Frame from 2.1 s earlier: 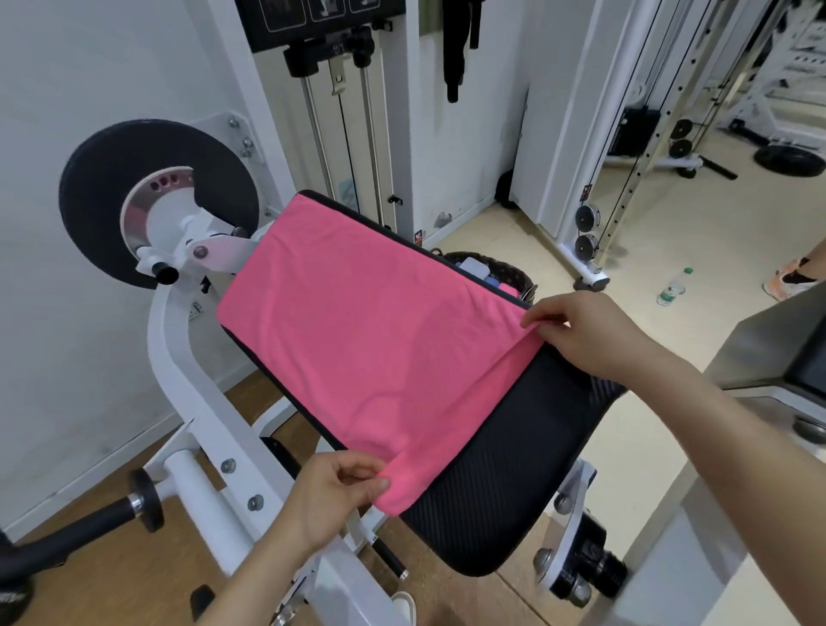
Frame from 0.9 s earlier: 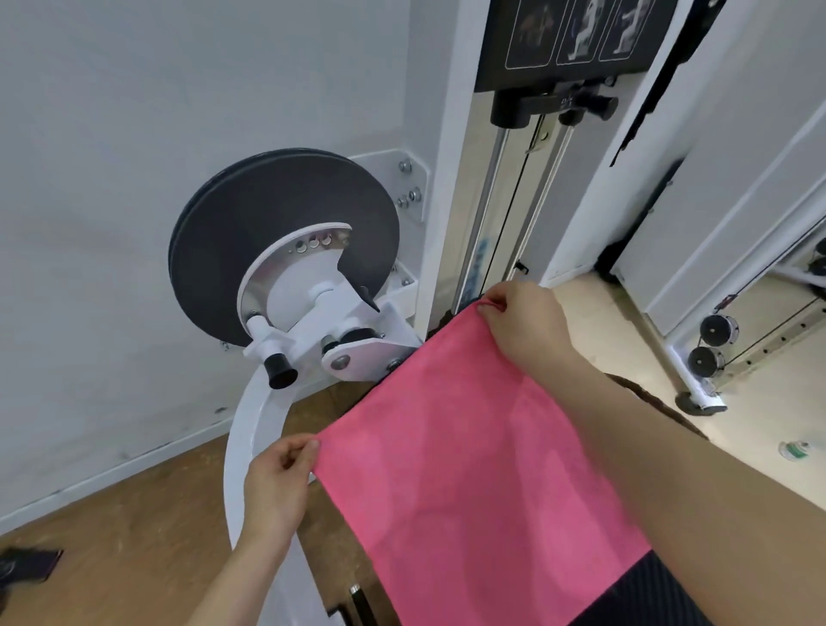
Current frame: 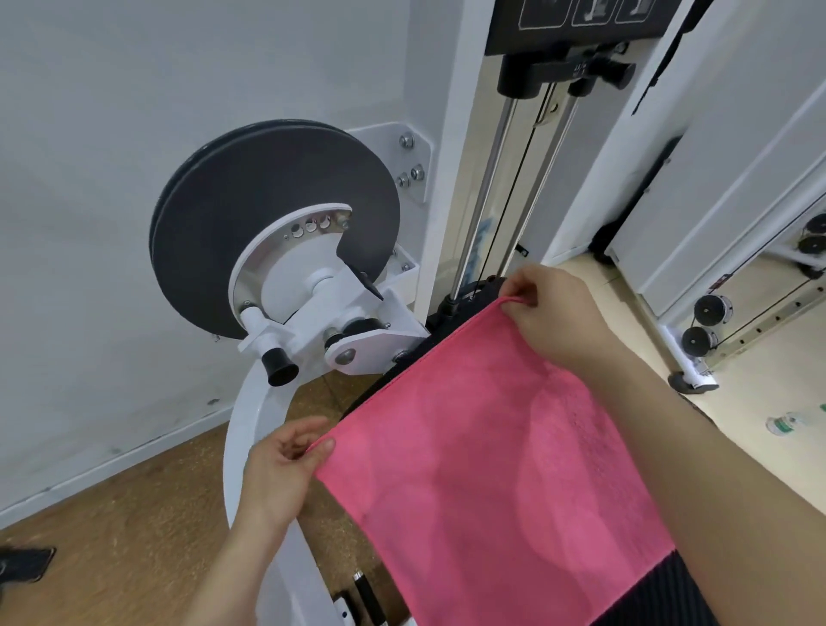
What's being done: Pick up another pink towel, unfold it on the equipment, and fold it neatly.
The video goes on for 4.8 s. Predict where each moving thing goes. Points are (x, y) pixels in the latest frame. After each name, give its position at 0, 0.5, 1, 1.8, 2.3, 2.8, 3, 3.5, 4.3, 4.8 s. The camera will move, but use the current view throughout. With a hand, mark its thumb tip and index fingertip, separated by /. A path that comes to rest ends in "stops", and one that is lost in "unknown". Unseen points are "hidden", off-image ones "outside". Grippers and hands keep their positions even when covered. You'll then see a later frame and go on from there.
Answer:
pink towel: (490, 471) (506, 611) outside (639, 620) (633, 602) (650, 589) (636, 569) (622, 568) (617, 564) (681, 607)
left hand: (334, 441)/(330, 423) (306, 454)/(315, 446) (508, 419)/(551, 419) (588, 375)/(603, 366) (605, 353)/(618, 351) (442, 461)/(459, 454) (435, 500)/(433, 511) (426, 494)/(410, 506) (399, 524)/(425, 515) (430, 474)/(448, 477)
right hand: (513, 300)/(503, 297) (809, 553)/outside outside outside outside outside outside outside outside outside

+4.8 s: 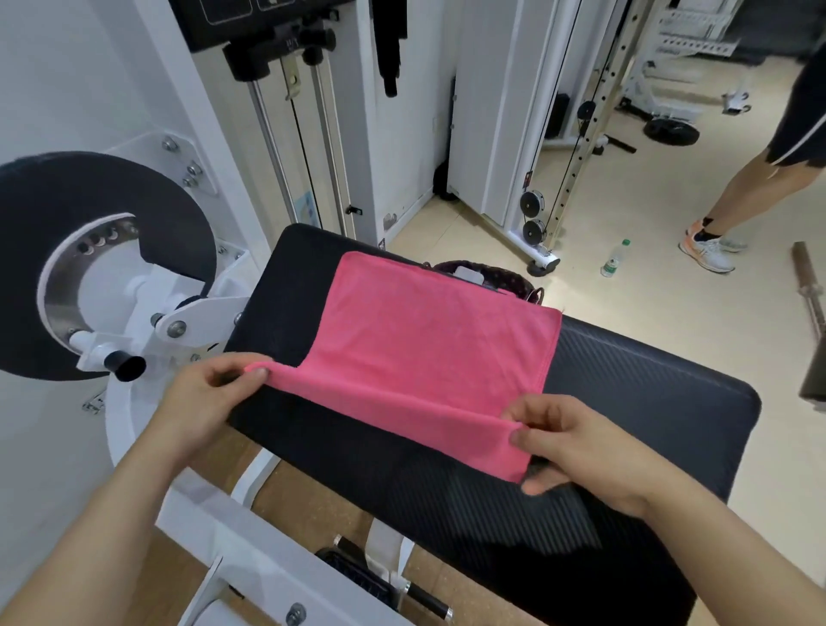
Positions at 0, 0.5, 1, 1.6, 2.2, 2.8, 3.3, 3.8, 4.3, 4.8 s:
pink towel: (426, 355) (441, 331) (441, 332) (444, 335) (382, 268) (413, 380) (416, 400) (415, 406) (411, 400) (426, 372)
left hand: (264, 367)/(275, 361) (346, 249)/(348, 248) (354, 251)/(354, 246) (361, 273)/(364, 262) (304, 391)/(313, 361) (391, 512)/(431, 440) (410, 444)/(380, 393) (334, 451)/(335, 426) (335, 463)/(331, 458) (318, 444)/(321, 435)
right hand: (506, 437)/(497, 442) (555, 309)/(546, 312) (545, 304)/(547, 299) (553, 313)/(549, 311) (481, 204)/(466, 191) (495, 301)/(466, 290) (392, 374)/(382, 328) (421, 306)/(411, 271) (435, 361)/(423, 341) (380, 504)/(385, 472)

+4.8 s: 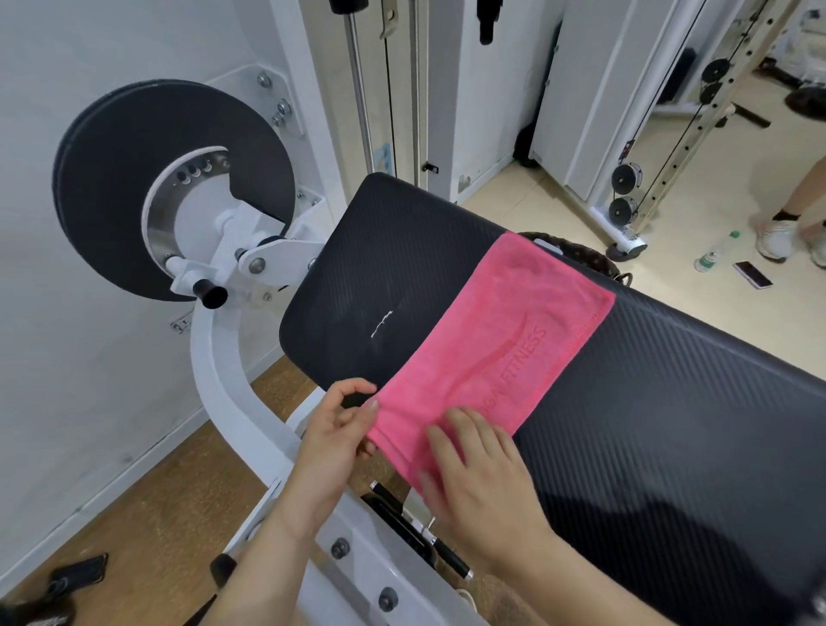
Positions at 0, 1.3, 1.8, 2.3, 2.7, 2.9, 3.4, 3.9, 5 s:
pink towel: (497, 348) (470, 346) (480, 343) (485, 331) (488, 335) (479, 335) (476, 352) (495, 465) (499, 447)
left hand: (378, 402)/(381, 393) (449, 280)/(452, 285) (459, 271)/(442, 290) (482, 353)/(477, 311) (483, 369)/(479, 314) (457, 409)/(460, 366) (463, 410)/(464, 397) (448, 513)/(474, 494) (460, 431)/(469, 416)
right hand: (431, 471)/(439, 442) (531, 308)/(516, 289) (544, 302)/(535, 290) (489, 369)/(494, 320) (502, 389)/(520, 348) (505, 389)/(523, 346) (505, 427)/(501, 392) (539, 511)/(530, 498) (528, 485)/(535, 446)

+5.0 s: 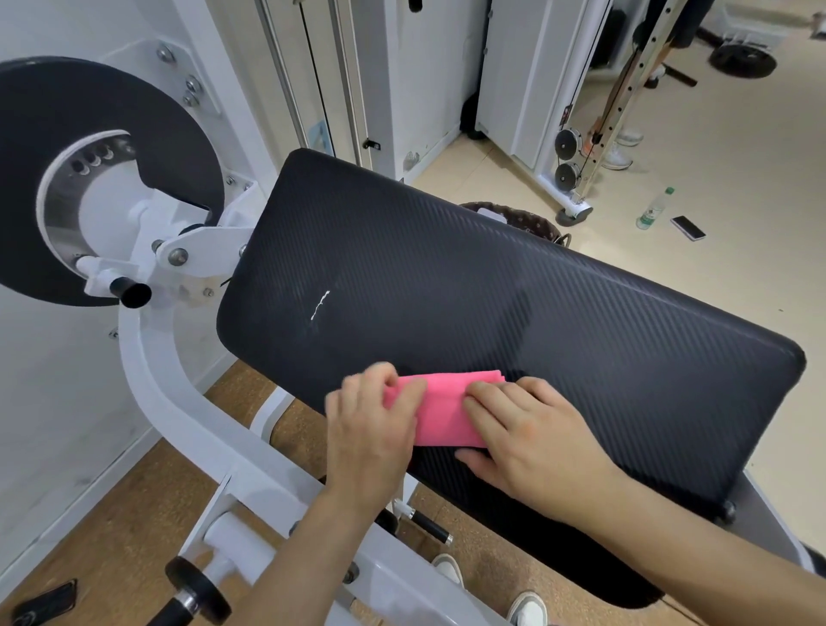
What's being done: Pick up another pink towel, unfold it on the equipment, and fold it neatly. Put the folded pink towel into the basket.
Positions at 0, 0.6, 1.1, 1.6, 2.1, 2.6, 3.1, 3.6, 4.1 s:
pink towel: (441, 409) (439, 398) (442, 378) (471, 375) (685, 551) outside outside outside outside
left hand: (404, 399)/(410, 383) (401, 433)/(408, 390) (403, 376)/(393, 343) (513, 441)/(506, 380) (582, 517)/(651, 370) outside outside outside outside
right hand: (470, 441)/(476, 404) (493, 427)/(465, 386) (484, 348)/(487, 359) (490, 416)/(456, 417) (727, 598)/(690, 520) outside outside outside outside

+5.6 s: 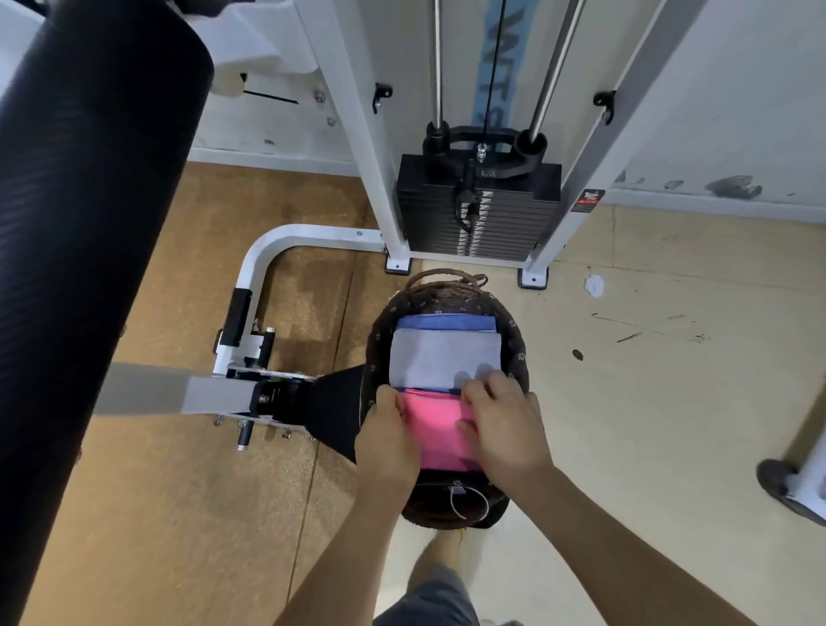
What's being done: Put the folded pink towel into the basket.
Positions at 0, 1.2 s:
left hand: (394, 412)/(399, 415) (451, 432)/(449, 405)
right hand: (466, 421)/(461, 380) (469, 437)/(468, 412)

